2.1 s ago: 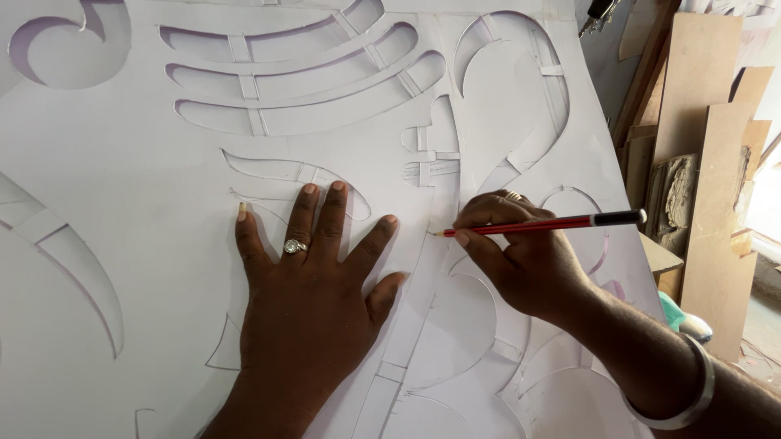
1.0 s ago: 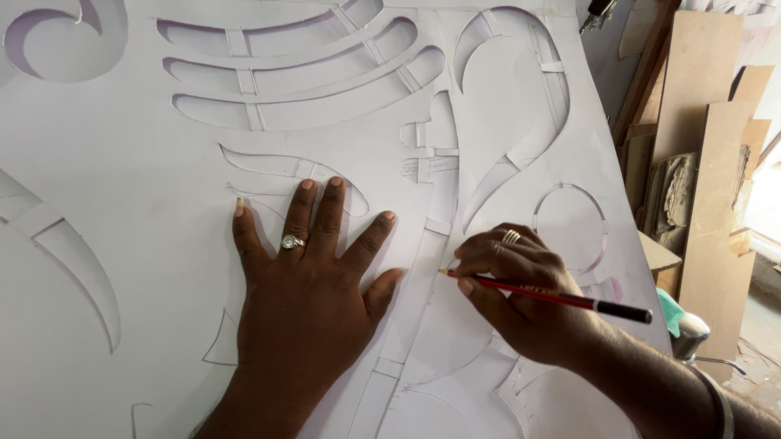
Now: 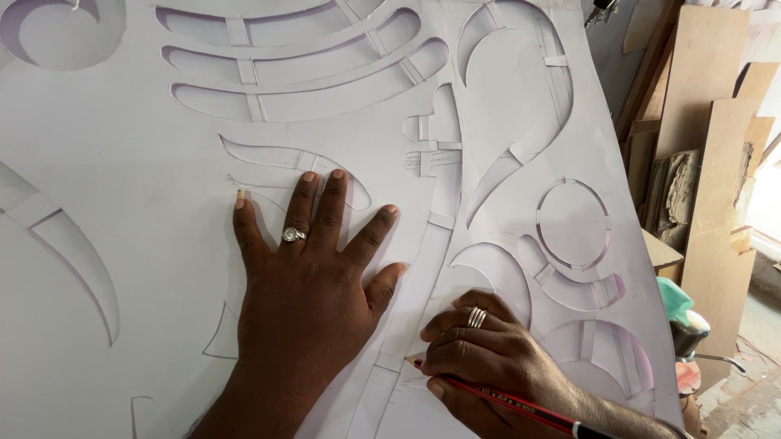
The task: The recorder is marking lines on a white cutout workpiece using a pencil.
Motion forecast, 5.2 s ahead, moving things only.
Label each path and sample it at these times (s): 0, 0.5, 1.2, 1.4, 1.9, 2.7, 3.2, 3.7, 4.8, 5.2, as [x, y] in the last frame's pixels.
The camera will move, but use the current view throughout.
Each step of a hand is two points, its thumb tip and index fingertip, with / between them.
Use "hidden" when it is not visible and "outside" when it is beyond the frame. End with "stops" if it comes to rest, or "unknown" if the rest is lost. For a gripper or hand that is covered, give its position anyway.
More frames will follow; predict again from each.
red pencil with black end: [512, 402] [475, 413] [478, 413] [473, 397] [508, 238] [558, 221] [540, 322] [520, 401] [545, 187] [536, 189]
right hand: [429, 383]/[430, 372] [401, 395]/[402, 371] [404, 391]/[404, 370] [391, 382]/[394, 363] [433, 259]/[436, 250] [476, 235]/[475, 230] [452, 312]/[448, 305] [427, 386]/[425, 367] [462, 205]/[456, 208] [459, 205]/[454, 210]

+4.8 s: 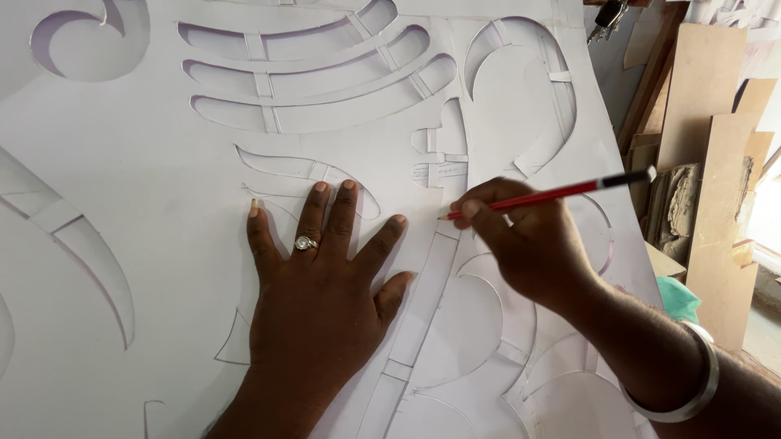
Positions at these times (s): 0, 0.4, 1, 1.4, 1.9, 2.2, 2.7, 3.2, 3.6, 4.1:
red pencil with black end: [547, 195] [538, 197] [544, 169] [523, 241] [461, 274] [453, 284] [550, 209] [541, 202] [540, 162] [544, 164]
left hand: [407, 275]/[395, 217] [408, 275]/[396, 217] [410, 275]/[398, 217] [408, 275]/[398, 216] [408, 261]/[402, 209] [409, 246]/[415, 204] [400, 258]/[414, 211] [406, 254]/[413, 210] stops
right hand: [465, 212]/[460, 214] [463, 212]/[457, 216] [471, 183]/[465, 187] [471, 203]/[463, 188] [442, 240]/[439, 230] [435, 249]/[430, 236] [459, 229]/[449, 220] [443, 235]/[446, 231] [450, 198]/[447, 197] [450, 190]/[449, 197]

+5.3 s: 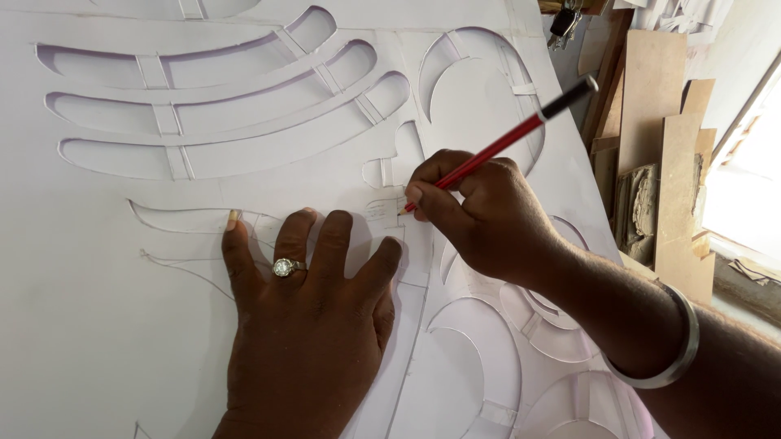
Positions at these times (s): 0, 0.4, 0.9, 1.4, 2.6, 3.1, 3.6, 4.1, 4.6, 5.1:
red pencil with black end: [498, 148] [493, 130] [499, 130] [513, 126] [532, 133] [531, 159] [528, 163] [536, 225] [536, 259] [537, 185]
right hand: [414, 192]/[413, 202] [416, 179]/[414, 194] [415, 171]/[414, 184] [430, 163]/[428, 179] [448, 169]/[449, 182] [447, 182]/[446, 188] [445, 190]/[443, 191] [448, 243]/[451, 240] [444, 272]/[448, 268] [448, 207]/[446, 207]

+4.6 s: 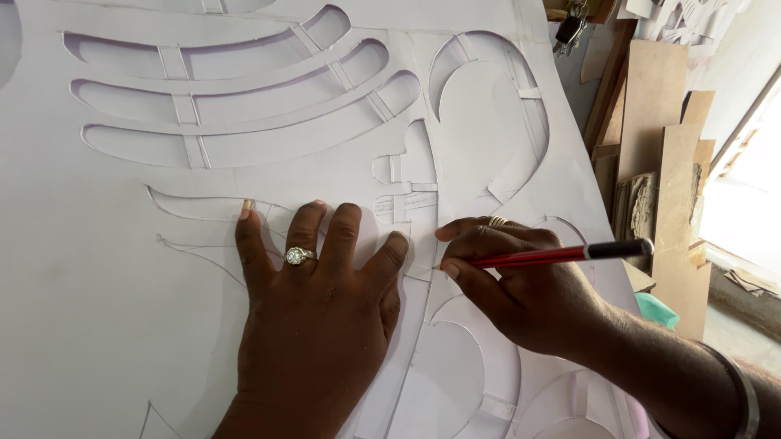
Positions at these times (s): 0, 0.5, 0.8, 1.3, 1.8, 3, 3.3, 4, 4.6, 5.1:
red pencil with black end: [543, 257] [546, 184] [548, 173] [548, 180] [538, 264] [516, 208] [511, 214] [499, 201] [498, 193] [494, 189]
right hand: [452, 268]/[454, 264] [457, 203]/[454, 204] [458, 194]/[455, 200] [458, 190]/[456, 193] [447, 273]/[448, 263] [417, 223]/[418, 216] [415, 228]/[416, 222] [404, 208]/[403, 203] [407, 215]/[404, 213] [402, 213]/[401, 213]

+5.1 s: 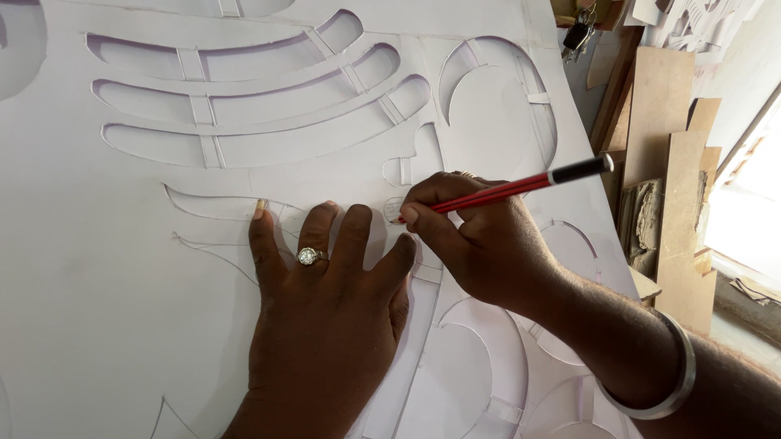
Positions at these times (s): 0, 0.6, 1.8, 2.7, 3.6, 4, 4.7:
red pencil with black end: [502, 191] [498, 169] [509, 171] [510, 177] [518, 136] [522, 165] [431, 207]
right hand: [410, 214]/[408, 214] [406, 192]/[405, 193] [419, 190]/[417, 195] [417, 200]/[416, 208] [429, 156]/[423, 170] [428, 157]/[424, 152] [401, 196]/[402, 173]

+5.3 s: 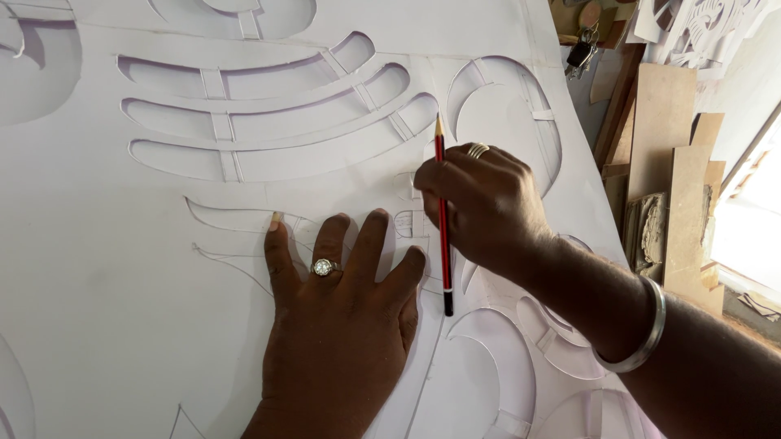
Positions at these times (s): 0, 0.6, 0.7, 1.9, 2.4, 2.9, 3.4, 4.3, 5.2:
red pencil with black end: [444, 215] [465, 190] [458, 202] [430, 210] [451, 204] [598, 149] [515, 145] [499, 149] [500, 167]
right hand: [428, 192]/[425, 186] [437, 161]/[440, 153] [419, 181]/[430, 164] [412, 188]/[412, 183] [422, 182]/[429, 172] [581, 121]/[593, 108] [430, 169]/[418, 163] [427, 172]/[412, 169] [430, 201]/[424, 206]

